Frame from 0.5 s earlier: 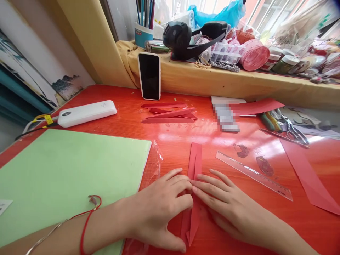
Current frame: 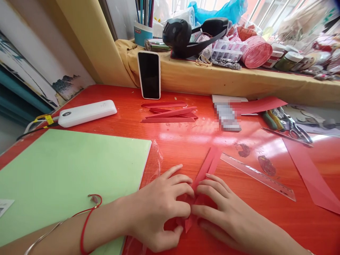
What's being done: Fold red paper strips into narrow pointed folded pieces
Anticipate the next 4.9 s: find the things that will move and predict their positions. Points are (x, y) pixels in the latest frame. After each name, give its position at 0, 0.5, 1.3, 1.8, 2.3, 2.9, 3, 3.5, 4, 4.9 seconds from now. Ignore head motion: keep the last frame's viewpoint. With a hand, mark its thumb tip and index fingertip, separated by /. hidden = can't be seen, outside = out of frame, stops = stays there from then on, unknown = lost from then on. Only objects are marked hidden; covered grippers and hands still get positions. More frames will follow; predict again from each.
folded red paper strip with pointed end: (202, 186) (211, 189) (225, 202) (220, 190) (217, 190) (218, 191) (219, 191) (214, 222) (215, 230) (216, 235)
left hand: (179, 223)/(185, 223) (186, 228)/(183, 221) (182, 190)/(180, 201) (186, 199)/(184, 201) (187, 204)/(184, 204) (187, 201)/(186, 205) (186, 202)/(186, 205) (191, 192)/(189, 193) (197, 215)/(189, 210) (200, 229)/(193, 206)
right hand: (200, 216)/(187, 210) (205, 211)/(197, 220) (206, 207)/(188, 205) (206, 206)/(191, 200) (214, 191)/(206, 197) (206, 198)/(195, 197) (204, 199)/(193, 198) (211, 218)/(193, 203) (199, 191)/(191, 193) (203, 193)/(192, 188)

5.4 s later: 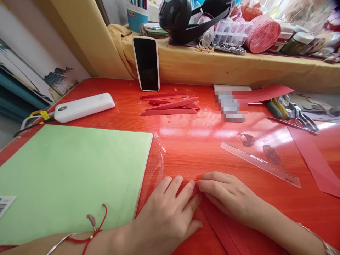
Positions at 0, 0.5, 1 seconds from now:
left hand: (204, 216)/(198, 195) (202, 216)/(198, 196) (199, 221)/(199, 198)

